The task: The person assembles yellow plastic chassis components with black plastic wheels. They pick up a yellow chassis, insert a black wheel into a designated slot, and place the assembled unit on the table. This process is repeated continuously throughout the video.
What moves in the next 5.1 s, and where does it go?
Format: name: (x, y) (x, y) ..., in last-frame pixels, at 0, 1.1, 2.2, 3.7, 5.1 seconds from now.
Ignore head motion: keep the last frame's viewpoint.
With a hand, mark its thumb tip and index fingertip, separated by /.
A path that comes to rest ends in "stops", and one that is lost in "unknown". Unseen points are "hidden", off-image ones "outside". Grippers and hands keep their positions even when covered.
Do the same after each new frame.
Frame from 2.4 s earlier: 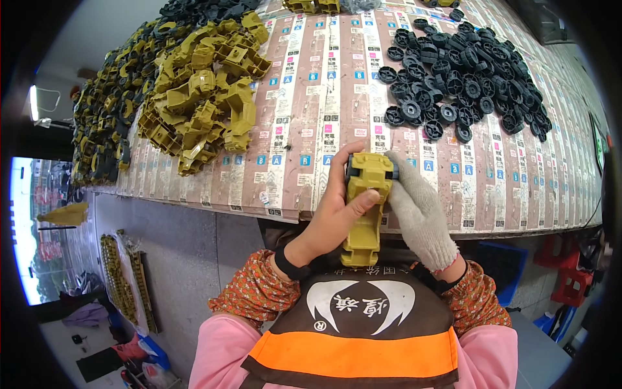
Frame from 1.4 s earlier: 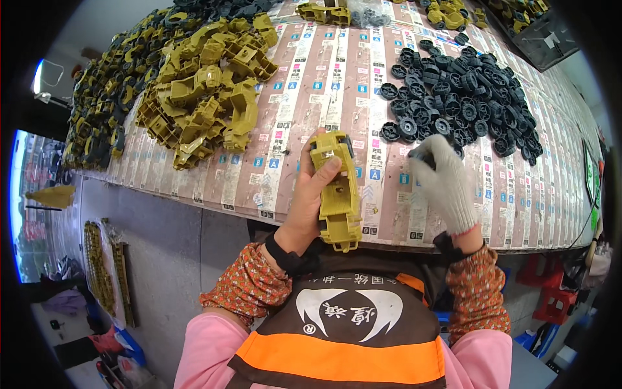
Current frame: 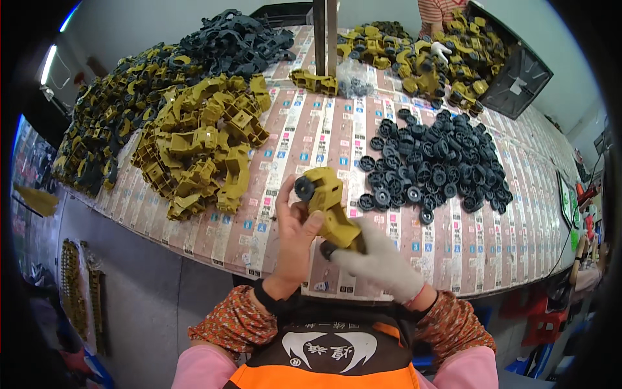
yellow plastic chassis: (330, 209) hidden hidden (422, 99) (422, 99)
bunch of yellow chassis: (209, 146) (219, 145) (270, 169) (285, 137) (285, 137)
left hand: (317, 213)/(291, 179) (207, 129)/(197, 128) (212, 170)/(205, 160) (327, 262)/(331, 233) (459, 131)/(447, 119)
right hand: (336, 252)/(347, 226) (387, 193)/(382, 177) (326, 245)/(325, 224) (487, 173)/(488, 161) (462, 133)/(456, 125)

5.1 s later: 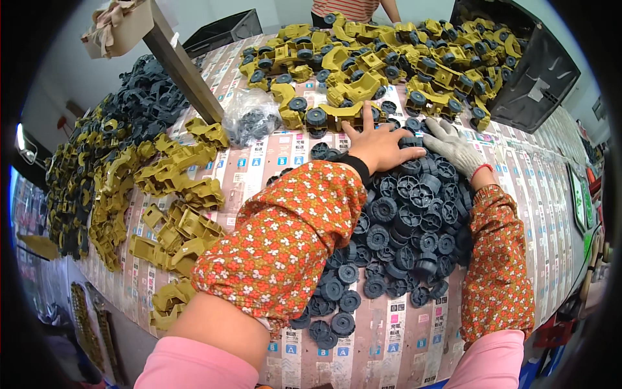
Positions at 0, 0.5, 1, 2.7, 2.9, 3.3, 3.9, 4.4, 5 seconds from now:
yellow plastic chassis: (340, 117) (340, 117) (336, 130) (310, 112) stops
yellow plastic chassis: (225, 319) (225, 319) (225, 319) (225, 319) (225, 319) (225, 319) (225, 319) (225, 319) (243, 308)
pile of black wheels: (389, 224) (363, 257) (338, 275) (359, 282) (357, 277) (340, 286) stops
left hand: (422, 156)/(407, 133) (383, 218)/(385, 180) (353, 159)/(363, 152) (290, 223)/(302, 197) (252, 222)/(268, 194) (147, 327)/(152, 294) (180, 361)/(181, 341) (198, 350)/(196, 332) (249, 309)/(214, 271)
right hand: (435, 148)/(425, 137) (407, 207)/(401, 194) (381, 118)/(375, 103) (453, 187)/(452, 166) (437, 212)/(438, 184) (416, 256)/(410, 231) (356, 312)/(354, 303) (359, 292)/(355, 280) (312, 321)/(325, 317)

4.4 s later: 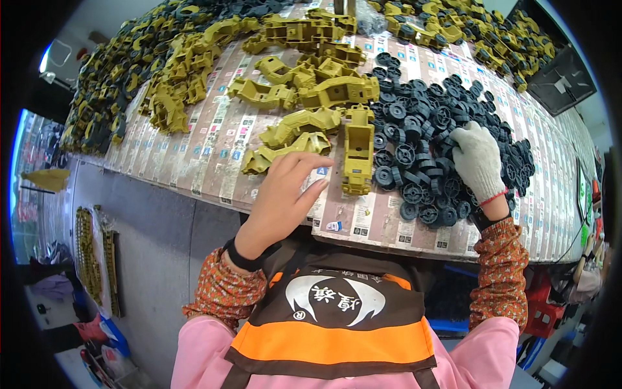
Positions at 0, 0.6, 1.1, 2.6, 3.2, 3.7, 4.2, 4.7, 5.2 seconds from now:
yellow plastic chassis: (358, 150) (371, 148) (349, 189) (356, 221) (362, 226) (341, 201) (333, 193) (334, 195) (344, 214)
black plastic wheel: hidden (448, 157) (400, 170) (383, 200) (390, 206) (356, 167) (339, 156) (344, 163) hidden
black plastic wheel: hidden hidden hidden hidden hidden (425, 158) (370, 215) (362, 226) (353, 258)
left hand: (321, 185)/(328, 161) (371, 153)/(359, 105) (347, 155)/(357, 148) (373, 218)/(357, 179) (375, 226)/(365, 190) (336, 170)/(347, 167) (337, 171)/(334, 164) (348, 186)/(324, 157) (354, 195)/(344, 172)
right hand: (461, 147)/(458, 137) (441, 152)/(451, 148) (402, 184)/(405, 170) (379, 216)/(382, 198) (388, 229)/(385, 196) (421, 157)/(430, 146) (372, 224)/(371, 209) (369, 246)/(365, 222) (410, 226)/(406, 213)

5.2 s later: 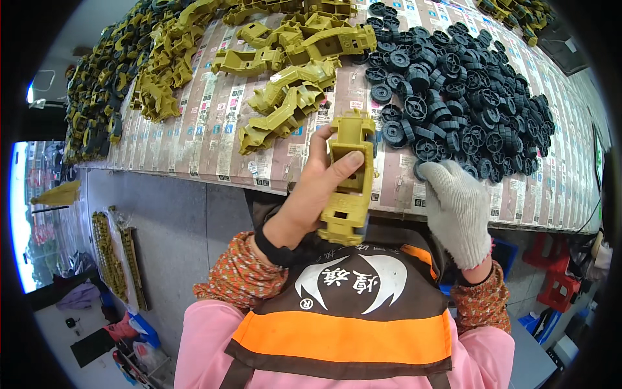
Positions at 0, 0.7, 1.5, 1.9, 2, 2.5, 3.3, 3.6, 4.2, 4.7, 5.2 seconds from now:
yellow plastic chassis: (349, 178) (363, 223) (351, 202) (365, 187) (362, 186) (343, 199) (370, 207) (386, 212) (359, 194) (351, 193) (343, 172)
black plastic wheel: (363, 228) (358, 264) (333, 238) (327, 190) (323, 175) (339, 172) (363, 167) (388, 171) (354, 145) (337, 137) (317, 129)
black plastic wheel: (424, 170) (424, 164) (424, 158) (391, 157) (390, 164) (385, 162) (402, 178) (424, 189) (386, 152) (380, 151) (353, 119)
black plastic wheel: hidden hidden hidden hidden hidden hidden (455, 172) (455, 172) (446, 166) (438, 161) (378, 184)
left hand: (357, 155)/(346, 131) (352, 209)/(364, 189) (332, 191)/(357, 169) (326, 168)/(352, 144) (344, 178)/(342, 133) (350, 161)/(348, 137) (390, 202)/(378, 146) (408, 210)/(406, 156) (375, 163)/(367, 134) (360, 154)/(358, 133) (331, 132)/(334, 117)
right hand: (426, 189)/(420, 173) (431, 165)/(425, 146) (431, 168)/(424, 143) (390, 168)/(392, 150) (389, 172)/(392, 155) (394, 169)/(387, 149) (401, 198)/(401, 162) (427, 198)/(425, 172) (456, 178)/(446, 153) (442, 172)/(439, 144) (388, 195)/(378, 160)

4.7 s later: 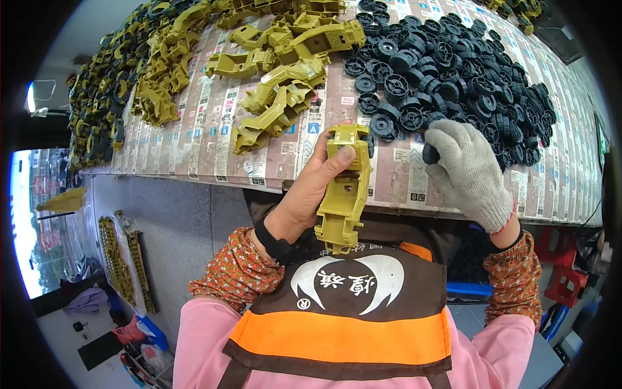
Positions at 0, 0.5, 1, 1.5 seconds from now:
yellow plastic chassis: (344, 189) (334, 168) (324, 154) (323, 135)
black plastic wheel: (326, 133) (305, 126) (282, 118) (276, 123)
black plastic wheel: (370, 145) (342, 115) (320, 102) (326, 84)
black plastic wheel: (431, 153) (369, 179) (363, 178) hidden
left hand: (350, 149)/(350, 129) (319, 128)/(325, 113) (313, 121)/(290, 92) (350, 140)/(262, 87)
right hand: (438, 164)/(432, 136) (380, 190)/(369, 154) (375, 191)/(368, 156) (369, 206)/(366, 142)

